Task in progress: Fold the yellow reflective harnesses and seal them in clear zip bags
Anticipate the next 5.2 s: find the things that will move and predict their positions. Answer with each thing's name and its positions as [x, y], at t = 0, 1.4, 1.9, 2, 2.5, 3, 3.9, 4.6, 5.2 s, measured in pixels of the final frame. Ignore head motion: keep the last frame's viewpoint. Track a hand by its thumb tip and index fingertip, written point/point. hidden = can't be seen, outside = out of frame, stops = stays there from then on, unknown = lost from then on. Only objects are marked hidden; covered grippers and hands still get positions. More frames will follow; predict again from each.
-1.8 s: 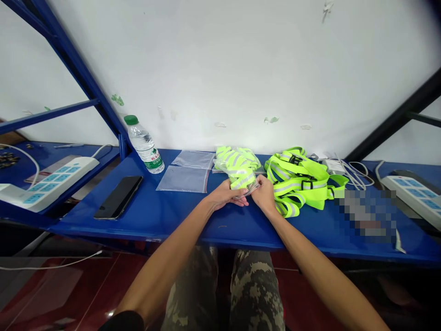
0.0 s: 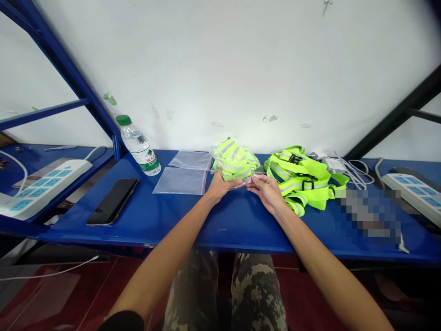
right hand: [251, 176]/[252, 179] [252, 178]/[259, 174] [248, 182]/[257, 174] [248, 182]/[257, 175] [249, 180]/[258, 173] [245, 184]/[253, 176] [241, 188]/[248, 178] [237, 190]/[244, 179] [234, 194]/[242, 178]

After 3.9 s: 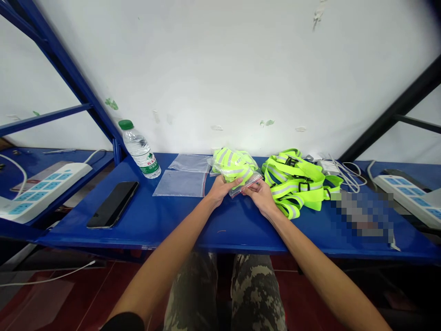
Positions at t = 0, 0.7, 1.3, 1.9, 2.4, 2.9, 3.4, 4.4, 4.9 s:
clear zip bag with folded yellow harness: [236, 168] [236, 168] [235, 168] [234, 170] [238, 179] [241, 190] [242, 193] [234, 153] [241, 151]
yellow reflective harness: [296, 190] [296, 190] [296, 190] [296, 190] [296, 190] [296, 190] [296, 190] [296, 190] [288, 197]
empty clear zip bag: [180, 184] [180, 184] [180, 184] [180, 184] [180, 184] [180, 184] [180, 184] [196, 188] [208, 198]
left hand: [243, 181]/[242, 171] [244, 181]/[242, 171] [244, 178]/[242, 170] [230, 165]/[232, 165] [231, 164]/[227, 162] [238, 174]/[231, 179] [236, 175]/[233, 182] [230, 187]/[230, 190] [266, 200]/[260, 182]
right hand: [240, 189]/[246, 181] [236, 192]/[243, 181] [233, 196]/[241, 180] [241, 187]/[240, 187] [244, 182]/[248, 175] [242, 181]/[252, 174] [244, 180]/[246, 183] [236, 170]/[240, 158] [275, 190]/[270, 177]

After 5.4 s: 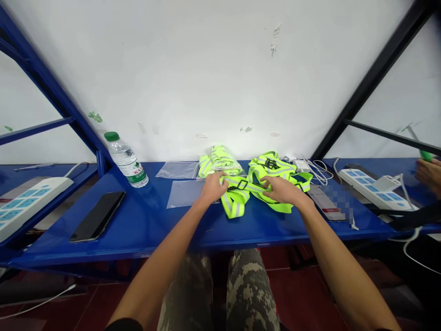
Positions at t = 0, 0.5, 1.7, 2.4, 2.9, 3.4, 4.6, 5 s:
yellow reflective harness: [254, 190] [226, 181] [236, 194] [226, 171] [213, 187] [220, 183] [230, 181] [238, 142]
left hand: [224, 181]/[228, 176] [178, 147]/[178, 138] [194, 157]/[202, 157] unknown
right hand: [263, 194]/[259, 183] [261, 166]/[259, 163] [265, 195]/[258, 187] [315, 109]/[319, 112] [219, 179]/[230, 171] [238, 158]/[244, 156] [339, 120]/[328, 128] [335, 109]/[317, 124]

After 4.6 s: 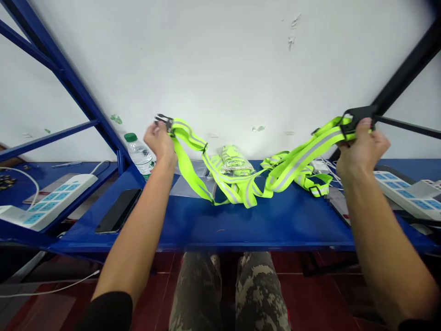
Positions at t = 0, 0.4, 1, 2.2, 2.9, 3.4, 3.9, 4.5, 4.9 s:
yellow reflective harness: [245, 182] [253, 142] [244, 193] [240, 195] [240, 197] [239, 197] [234, 198] [250, 179] [250, 166]
left hand: [156, 119]/[165, 121] [180, 109]/[192, 126] [236, 176]/[239, 173] [235, 180]/[237, 177] [236, 182]/[238, 178] [237, 182]/[236, 178] [232, 183]/[236, 179] [225, 166]/[231, 157] [205, 136]/[209, 136]
right hand: [369, 116]/[355, 124] [365, 103]/[343, 120] [259, 161]/[262, 162] [255, 183]/[253, 178] [260, 184]/[249, 182] [257, 183]/[253, 181] [251, 188]/[247, 188] [271, 165]/[263, 149] [305, 140]/[296, 129]

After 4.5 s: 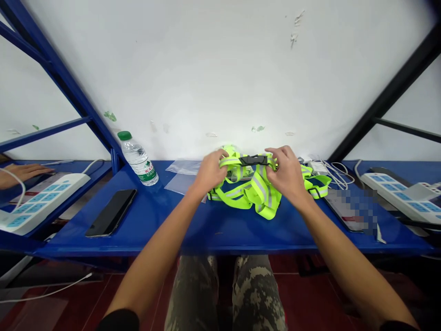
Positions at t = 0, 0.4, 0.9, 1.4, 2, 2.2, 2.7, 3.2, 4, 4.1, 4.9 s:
yellow reflective harness: [249, 181] [249, 167] [249, 174] [238, 182] [236, 175] [235, 175] [232, 199] [244, 143] [256, 192] [255, 191] [249, 184]
left hand: [224, 167]/[230, 158] [204, 136]/[208, 136] [203, 144]/[204, 143] [221, 152]/[230, 153] [200, 154]/[195, 151] [203, 150]/[196, 149] [224, 138]/[221, 143] [193, 110]/[191, 112] [216, 195]/[208, 195] [220, 188]/[208, 193] [219, 201]/[206, 192]
right hand: [271, 167]/[264, 150] [306, 142]/[297, 130] [291, 159]/[290, 157] [242, 190]/[245, 179] [283, 166]/[285, 155] [293, 169]/[288, 159] [235, 180]/[236, 170] [319, 108]/[316, 95] [297, 194]/[281, 182] [285, 205]/[281, 191] [280, 201]/[273, 192]

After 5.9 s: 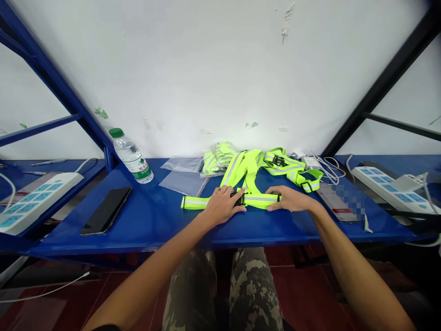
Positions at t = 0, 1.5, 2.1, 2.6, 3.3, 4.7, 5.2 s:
yellow reflective harness: [241, 182] [234, 182] [235, 182] [238, 182] [232, 181] [238, 184] [242, 183]
left hand: [246, 209]/[245, 190] [242, 206]/[238, 199] [242, 207]/[238, 201] [243, 203]/[238, 201] [228, 193]/[225, 189] [210, 212]/[214, 196] [214, 209]/[207, 188]

